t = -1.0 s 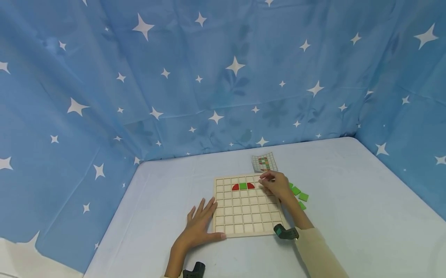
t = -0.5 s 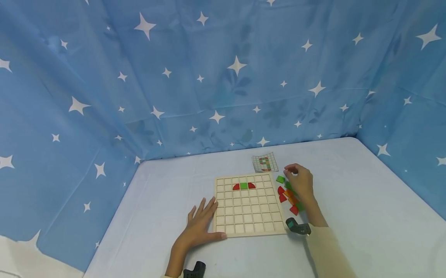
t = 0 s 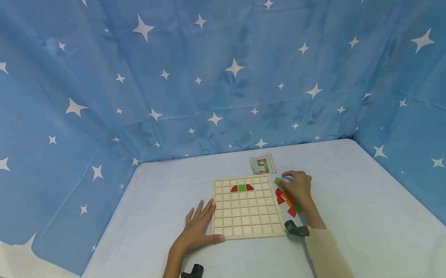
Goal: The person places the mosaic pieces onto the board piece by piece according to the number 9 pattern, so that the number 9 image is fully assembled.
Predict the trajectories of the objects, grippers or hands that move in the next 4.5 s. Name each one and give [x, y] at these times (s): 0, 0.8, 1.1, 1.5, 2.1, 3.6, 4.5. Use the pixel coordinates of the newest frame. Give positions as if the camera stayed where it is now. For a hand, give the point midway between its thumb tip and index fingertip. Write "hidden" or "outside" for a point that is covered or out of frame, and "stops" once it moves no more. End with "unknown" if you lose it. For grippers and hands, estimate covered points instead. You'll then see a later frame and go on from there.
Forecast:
green square tile: [278, 181] [279, 180] [280, 174] [281, 173] [269, 177] [238, 197] [235, 196]
right hand: [285, 180] [284, 182] [286, 174] [286, 171] [274, 177] [243, 197] [239, 196]

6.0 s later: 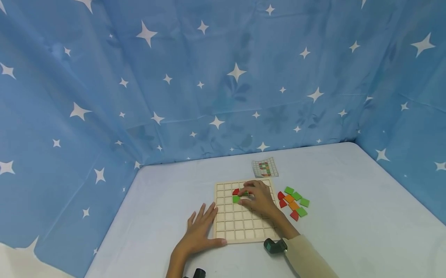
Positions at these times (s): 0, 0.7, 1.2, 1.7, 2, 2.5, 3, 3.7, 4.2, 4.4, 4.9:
right hand: [242, 200] [242, 200] [242, 200] [242, 199] [245, 196] [256, 189] [286, 179] [296, 189] [287, 192] stops

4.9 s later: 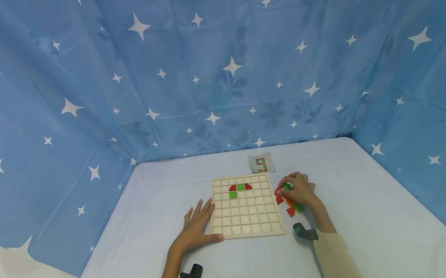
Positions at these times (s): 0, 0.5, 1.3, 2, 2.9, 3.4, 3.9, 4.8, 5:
red quarter-circle tile: [278, 192] [280, 181] [275, 176] [267, 186] [243, 196] [236, 202] stops
right hand: [283, 191] [286, 181] [280, 176] [269, 184] [248, 194] [240, 199] [239, 202] stops

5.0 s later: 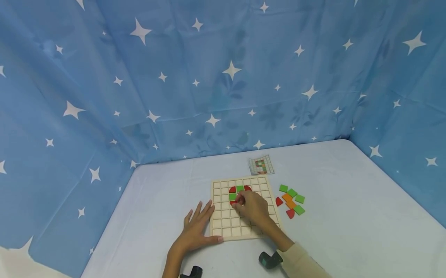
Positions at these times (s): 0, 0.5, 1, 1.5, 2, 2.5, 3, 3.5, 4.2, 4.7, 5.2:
green square tile: [284, 188] [284, 188] [284, 188] [284, 188] [284, 188] [284, 188] [283, 189] [285, 186] [282, 179] [265, 186] [246, 200]
right hand: [238, 205] [238, 205] [240, 205] [244, 202] [267, 186] [291, 187] [291, 192] [291, 187] [288, 178] [271, 184] [251, 196]

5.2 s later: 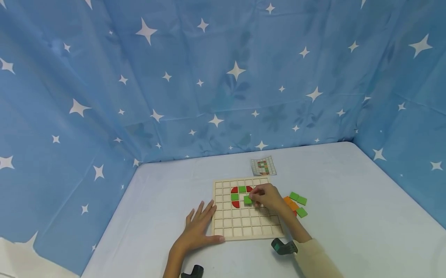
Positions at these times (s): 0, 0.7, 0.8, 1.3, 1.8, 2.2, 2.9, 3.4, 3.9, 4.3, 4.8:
right hand: [253, 197] [251, 201] [250, 201] [248, 204] [249, 205] [248, 205] [249, 205] [249, 204] [252, 201] [263, 191] [298, 182]

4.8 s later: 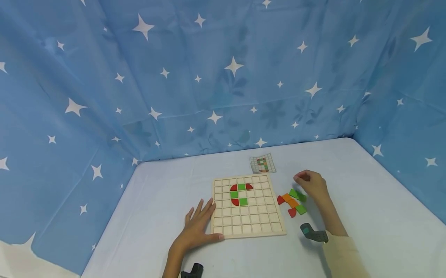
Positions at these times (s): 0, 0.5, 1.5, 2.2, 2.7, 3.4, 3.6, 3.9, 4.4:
green square tile: [294, 194] [293, 193] [291, 179] [274, 181] [261, 188] [251, 194] stops
right hand: [298, 180] [298, 194] [297, 180] [279, 180] [267, 189] [256, 194] stops

